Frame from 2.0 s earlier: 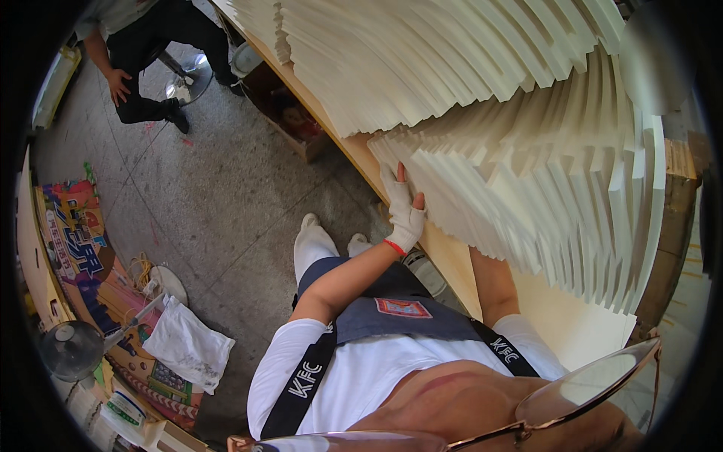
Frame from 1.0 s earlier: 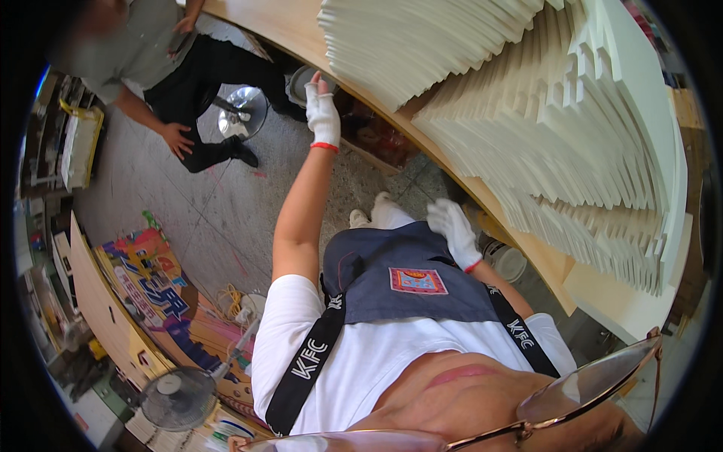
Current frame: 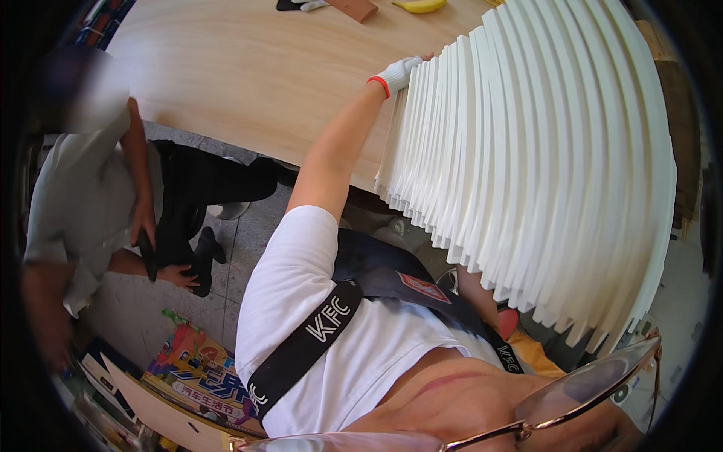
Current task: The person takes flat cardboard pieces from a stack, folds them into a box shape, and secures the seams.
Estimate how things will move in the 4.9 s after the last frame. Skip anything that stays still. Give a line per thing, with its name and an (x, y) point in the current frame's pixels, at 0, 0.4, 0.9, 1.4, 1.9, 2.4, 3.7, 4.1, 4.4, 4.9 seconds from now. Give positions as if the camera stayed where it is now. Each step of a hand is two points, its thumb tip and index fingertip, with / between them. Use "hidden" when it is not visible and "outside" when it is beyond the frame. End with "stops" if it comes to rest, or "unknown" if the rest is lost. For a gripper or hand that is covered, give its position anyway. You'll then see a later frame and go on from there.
tall staggered stack of white cardboard: (537, 175) (530, 176) (535, 205) (495, 208) (615, 298) stops
tall staggered stack of white cardboard: (564, 262) (564, 262) (564, 262) (564, 262) (564, 262) (568, 252) (532, 235) (574, 281) (592, 293) (592, 293)
tall staggered stack of white cardboard: (586, 301) (586, 301) (586, 301) (586, 301) (586, 301) (586, 301) (586, 301) (586, 301) (586, 301) (570, 237)
left hand: (424, 65)/(430, 64) (437, 74)/(435, 73) (435, 65)/(437, 68) (306, 166)/(313, 158) (465, 148)/(465, 141) (479, 123)/(481, 123) (393, 181)/(396, 174) (386, 225)/(396, 229) (449, 242)/(453, 235) (487, 241)/(482, 232)
right hand: (462, 246)/(466, 236) (461, 266)/(467, 256) (451, 230)/(458, 218) (421, 233)/(416, 221) (495, 251)/(493, 237) (483, 227)/(482, 216) (442, 217)/(443, 211) (472, 232)/(464, 220) (516, 276)/(503, 277) (534, 207)/(517, 196)

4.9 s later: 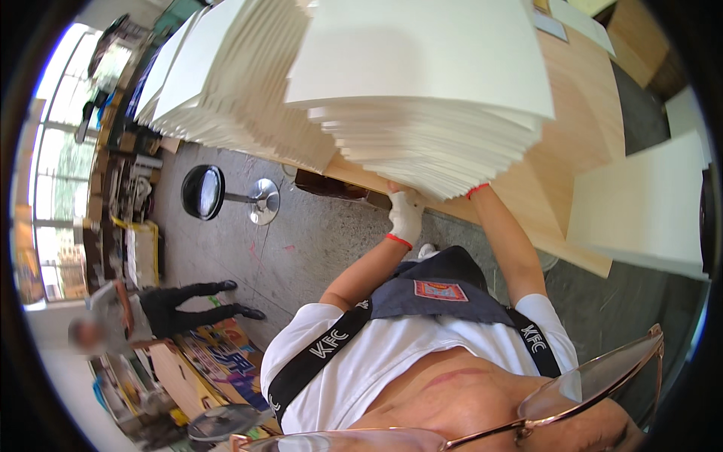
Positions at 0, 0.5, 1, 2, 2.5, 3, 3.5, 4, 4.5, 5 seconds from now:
tall staggered stack of white cardboard: (424, 102) (395, 77) (346, 77) (460, 58) stops
left hand: (387, 185)/(402, 184) (379, 162)/(373, 164) (360, 152)/(373, 145) (663, 244)/(663, 151) (682, 239)/(699, 211) (679, 234)/(698, 196) unknown
right hand: (471, 135)/(460, 136) (450, 121)/(435, 124) (443, 111)/(431, 115) unknown

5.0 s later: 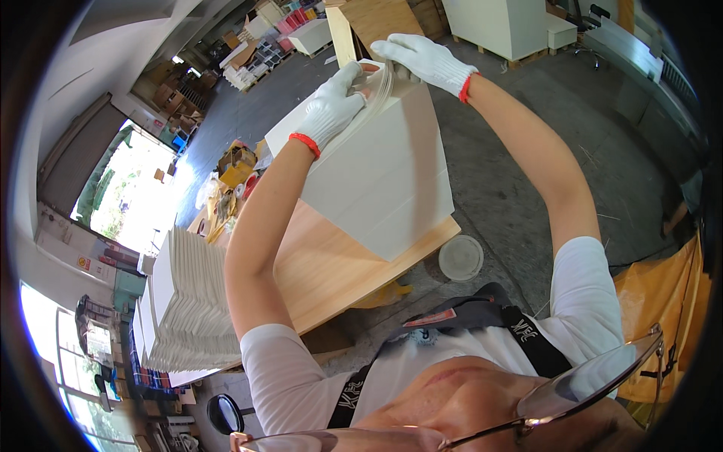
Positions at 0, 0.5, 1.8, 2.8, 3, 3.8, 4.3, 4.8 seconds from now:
left hand: (363, 93)/(372, 74) (381, 96)/(373, 68) (378, 93)/(377, 78) (375, 91)/(374, 78) (382, 100)/(376, 80) (380, 88)/(378, 77) (381, 88)/(381, 71) (373, 81)/(379, 78)
right hand: (378, 45)/(391, 58) (395, 46)/(396, 65) (394, 49)/(399, 64) (394, 52)/(400, 67) (395, 51)/(404, 69) (396, 58)/(400, 68) (400, 59)/(413, 67) (393, 58)/(399, 64)

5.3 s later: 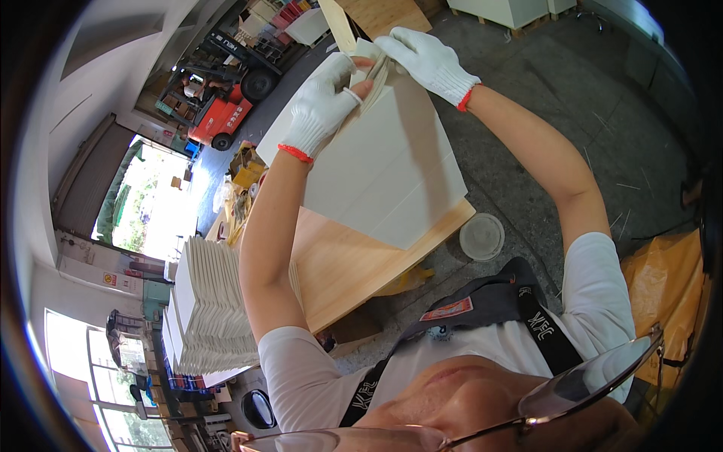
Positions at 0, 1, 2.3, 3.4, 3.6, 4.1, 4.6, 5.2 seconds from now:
left hand: (366, 83)/(362, 67) (360, 76)/(372, 68) (361, 81)/(361, 44) (356, 78)/(368, 69) (362, 79)/(367, 73) (372, 89)/(367, 75) (376, 90)/(370, 72) (370, 86)/(377, 58)
right hand: (381, 42)/(397, 57) (387, 54)/(399, 50) (386, 50)/(403, 66) (391, 54)/(399, 48) (384, 44)/(399, 54) (387, 44)/(404, 59) (387, 48)/(399, 58) (409, 57)/(423, 61)

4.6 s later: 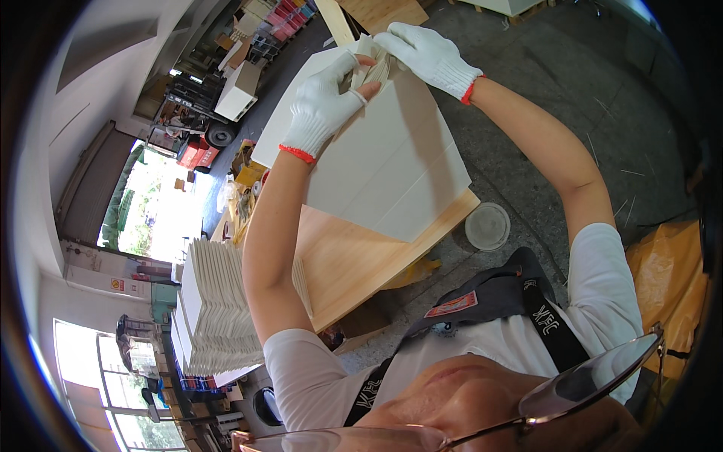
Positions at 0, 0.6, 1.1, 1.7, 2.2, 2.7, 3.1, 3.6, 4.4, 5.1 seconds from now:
left hand: (373, 83)/(366, 65) (367, 80)/(373, 51) (378, 87)/(375, 66) (371, 83)/(377, 61) (365, 75)/(361, 59) (375, 86)/(365, 64) (361, 75)/(356, 51) (380, 86)/(370, 64) (367, 77)/(367, 67) (369, 80)/(369, 42)
right hand: (382, 40)/(395, 49) (404, 49)/(420, 51) (396, 47)/(406, 54) (403, 36)/(419, 49) (382, 57)/(398, 52) (380, 44)/(384, 50) (381, 44)/(386, 50) (384, 43)/(389, 49) (384, 47)/(395, 52) (406, 20)/(404, 31)

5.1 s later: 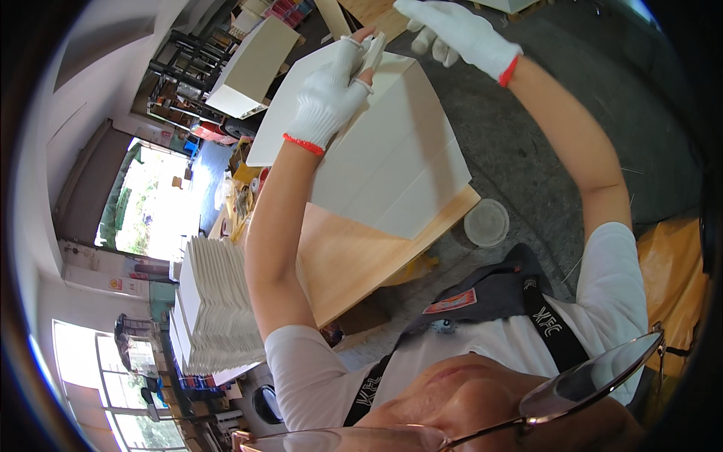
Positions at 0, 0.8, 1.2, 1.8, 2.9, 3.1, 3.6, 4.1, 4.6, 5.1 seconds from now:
bundle of flat white cardboard sheets: (319, 95) (321, 114) (329, 114) (286, 257) (348, 260) (341, 265) stops
left hand: (369, 76)/(368, 38) (265, 162)/(283, 160) (278, 146)/(282, 136) (294, 302)/(286, 290) (357, 292)/(358, 288) (306, 276)/(286, 269) (348, 85)/(347, 81) (358, 76)/(357, 60) (370, 75)/(357, 46) (374, 82)/(368, 59)
right hand: (406, 16)/(403, 27) (375, 59)/(377, 69) (382, 53)/(377, 60) (307, 240)/(296, 221) (427, 260)/(422, 264) (437, 221)/(428, 224) (387, 67)/(421, 64) (374, 33)/(394, 50) (382, 32)/(403, 51) (384, 32)/(403, 50)

